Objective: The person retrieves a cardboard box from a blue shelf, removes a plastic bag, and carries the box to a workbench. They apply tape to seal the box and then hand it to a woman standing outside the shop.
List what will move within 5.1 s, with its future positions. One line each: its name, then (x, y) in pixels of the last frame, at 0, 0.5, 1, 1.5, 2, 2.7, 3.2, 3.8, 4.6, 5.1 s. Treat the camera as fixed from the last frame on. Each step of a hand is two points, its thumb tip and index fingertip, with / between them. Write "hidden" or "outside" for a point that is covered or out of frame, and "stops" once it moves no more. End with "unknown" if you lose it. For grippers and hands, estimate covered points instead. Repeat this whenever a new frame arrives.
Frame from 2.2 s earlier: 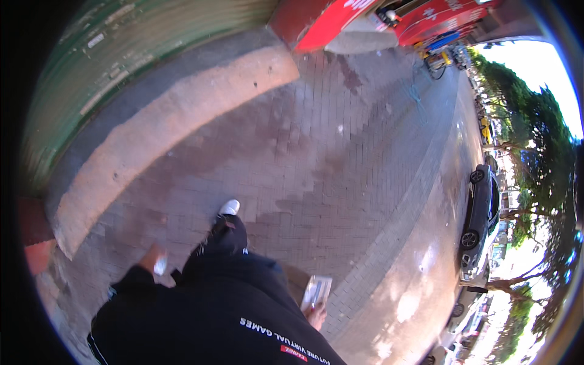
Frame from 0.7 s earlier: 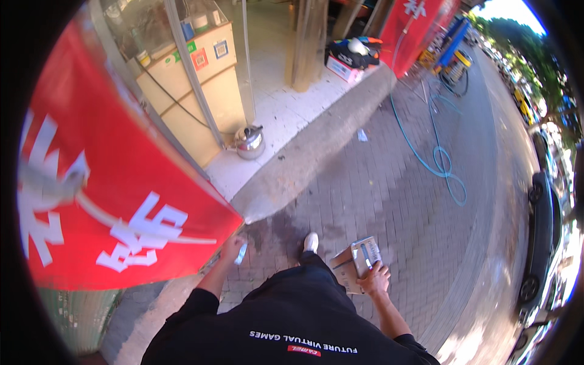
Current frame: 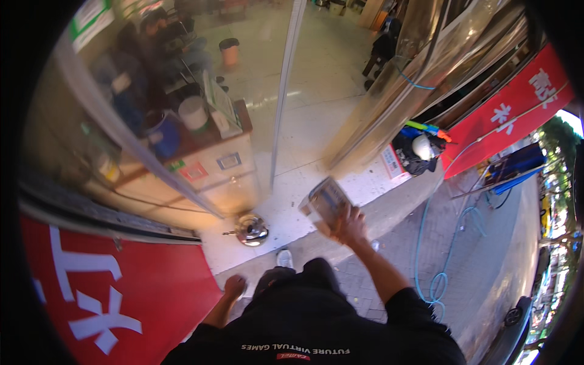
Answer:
brown cardboard box: (324, 206) (295, 122) (316, 93) (349, 58) (353, 32) (360, 1) (388, 22) (400, 47) (396, 54) (402, 40)
roll of clear tape: (238, 276) (309, 119) (270, 111) (280, 60) (309, 45) (327, 32) hidden hidden (399, 28) (403, 26)
red-handled craft knife: hidden hidden hidden hidden hidden outside (403, 11) (388, 28) hidden hidden
left hand: (246, 280)/(244, 281) (314, 123)/(313, 122) (270, 108)/(267, 110) (280, 57)/(280, 58) (309, 43)/(308, 45) (328, 28)/(325, 31) (375, 22)/(376, 23) (410, 46)/(411, 48) (399, 28)/(400, 29) (404, 25)/(405, 27)
right hand: (329, 231)/(349, 202) (311, 133)/(310, 110) (329, 87)/(322, 75) (354, 56)/(362, 50) (360, 32)/(364, 27) outside (396, 6)/(406, 11) (397, 31)/(397, 36) (414, 50)/(414, 51) (406, 27)/(406, 27)

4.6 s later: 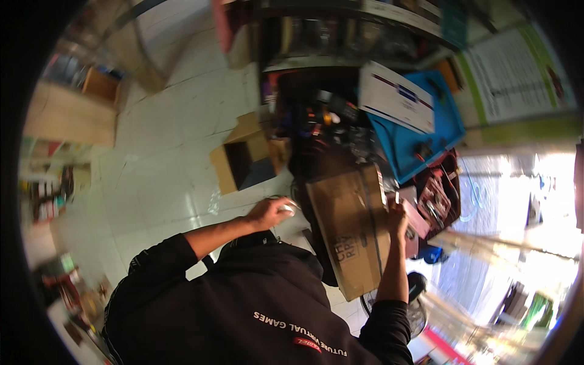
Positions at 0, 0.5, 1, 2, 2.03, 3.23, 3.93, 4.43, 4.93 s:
roll of clear tape: (286, 208) (306, 215) (251, 215) (355, 219) (358, 223) (325, 224) (332, 258) (326, 258) (322, 263)
small plastic bag with blue and white label: hidden hidden hidden (332, 251) (331, 251) (360, 240) stops
left hand: (290, 213)/(293, 207) (314, 218)/(314, 210) (255, 207)/(255, 208) (354, 234)/(362, 218) (356, 239)/(367, 222) (328, 238)/(334, 220) (329, 271)/(341, 251) (330, 267)/(332, 255) (335, 264)/(328, 260)
right hand: (392, 211)/(392, 209) (319, 210)/(322, 207) (349, 141)/(356, 142) (347, 255)/(354, 245) (343, 255)/(351, 244) (374, 243)/(380, 241) (339, 261)/(338, 263) (340, 271)/(341, 272) (340, 275)/(339, 275)

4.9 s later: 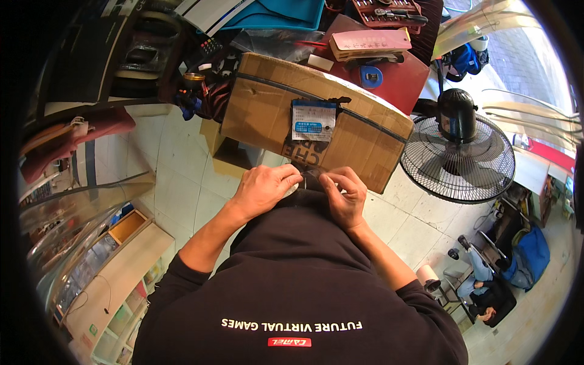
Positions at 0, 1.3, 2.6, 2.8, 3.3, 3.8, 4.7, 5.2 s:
roll of clear tape: (287, 184) (263, 89) (255, 82) stops
small plastic bag with blue and white label: (313, 121) (313, 121) (328, 127) (333, 128) (340, 145) (322, 154) (325, 125) (324, 124)
left hand: (298, 174)/(294, 174) (288, 105)/(287, 99) (284, 82)/(280, 68) (284, 81)/(278, 64) (282, 81)/(278, 55) (320, 144)/(323, 150) (315, 115)/(310, 121) (274, 99)/(271, 70)
right hand: (324, 178)/(324, 177) (326, 127)/(323, 106) (355, 134)/(360, 133) (360, 137)/(366, 138) (368, 149)/(369, 138) (356, 154)/(355, 145) (388, 190)/(385, 185) (385, 201)/(379, 197)

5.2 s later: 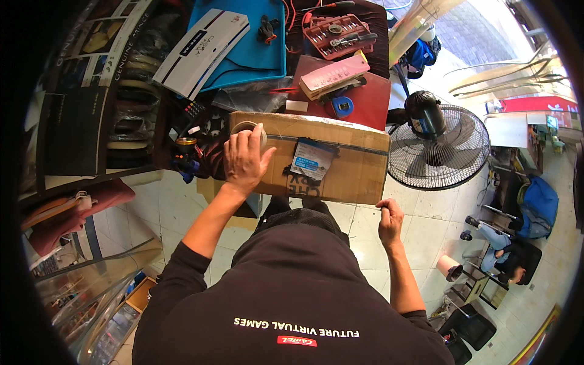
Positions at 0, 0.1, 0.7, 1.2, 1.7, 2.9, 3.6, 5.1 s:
roll of clear tape: (247, 137) (247, 137) (273, 166) (283, 173) (257, 120) (253, 126) (257, 127) (249, 131)
left hand: (268, 149)/(260, 125) (270, 145)/(261, 122) (284, 155)/(277, 155) (288, 189)/(306, 157) (273, 130)/(267, 125) (266, 133)/(258, 128) (267, 129)/(265, 128) (262, 136)/(254, 132)
right hand: (385, 209)/(379, 208) (387, 207)/(384, 205) (317, 197)/(337, 167) (321, 171)/(321, 173) (357, 155)/(358, 160) (343, 142)/(349, 145) (293, 163)/(320, 134) (277, 98)/(282, 99)

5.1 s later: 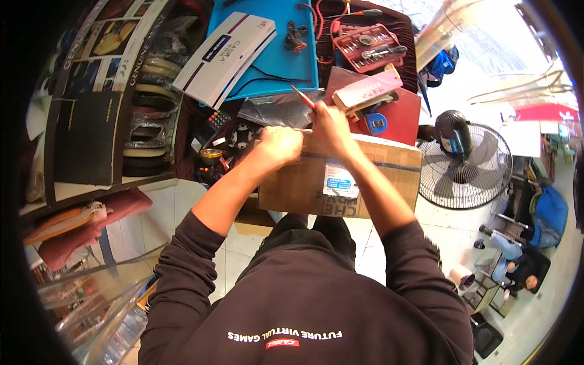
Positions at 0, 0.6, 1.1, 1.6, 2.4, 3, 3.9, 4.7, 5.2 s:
roll of clear tape: (281, 146) (279, 142) (261, 134) (244, 193) (287, 186) (300, 178) (297, 184) (287, 187) (272, 177)
red-handled craft knife: (306, 99) (298, 160) (307, 166) (280, 163) (383, 184) (374, 182) (308, 160) (310, 167) (288, 160)
left hand: (296, 153)/(287, 148) (289, 143)/(286, 143) (271, 127)/(268, 129) (258, 178)/(263, 176) (309, 189)/(296, 184) (313, 183)/(304, 178) (309, 185)/(303, 182) (303, 193)/(288, 184) (287, 183)/(278, 178)
right hand: (311, 113)/(315, 113) (292, 171)/(298, 175) (302, 179)/(306, 179) (264, 174)/(273, 174) (370, 186)/(372, 188) (370, 187)/(381, 190) (322, 161)/(327, 160) (320, 173)/(327, 167) (301, 161)/(307, 153)

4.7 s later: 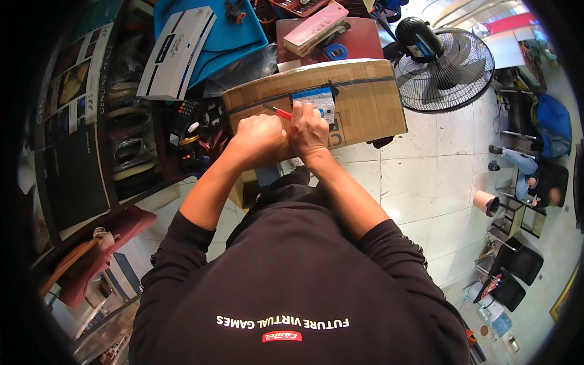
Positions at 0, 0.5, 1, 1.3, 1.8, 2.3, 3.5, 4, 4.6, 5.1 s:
roll of clear tape: (263, 138) (248, 136) (251, 135) (251, 136) (252, 141) (225, 157) (305, 160) (303, 156) (310, 172) (306, 173)
red-handled craft knife: (282, 113) (258, 114) (287, 142) (286, 154) (291, 153) (295, 119) (290, 75) (287, 64) (266, 95) (295, 129)
left hand: (281, 138)/(264, 136) (263, 136)/(255, 136) (266, 133)/(259, 134) (258, 132)/(257, 134) (262, 134)/(258, 137) (237, 147)/(233, 147) (296, 138)/(296, 152) (294, 137)/(298, 147) (301, 150)/(301, 159) (298, 154)/(299, 160)
right hand: (294, 116)/(298, 107) (271, 110)/(274, 100) (283, 149)/(292, 158) (284, 164)/(293, 172) (288, 162)/(295, 167) (286, 128)/(297, 134) (287, 85)/(289, 81) (282, 78)/(288, 49) (266, 98)/(260, 81) (302, 135)/(302, 125)

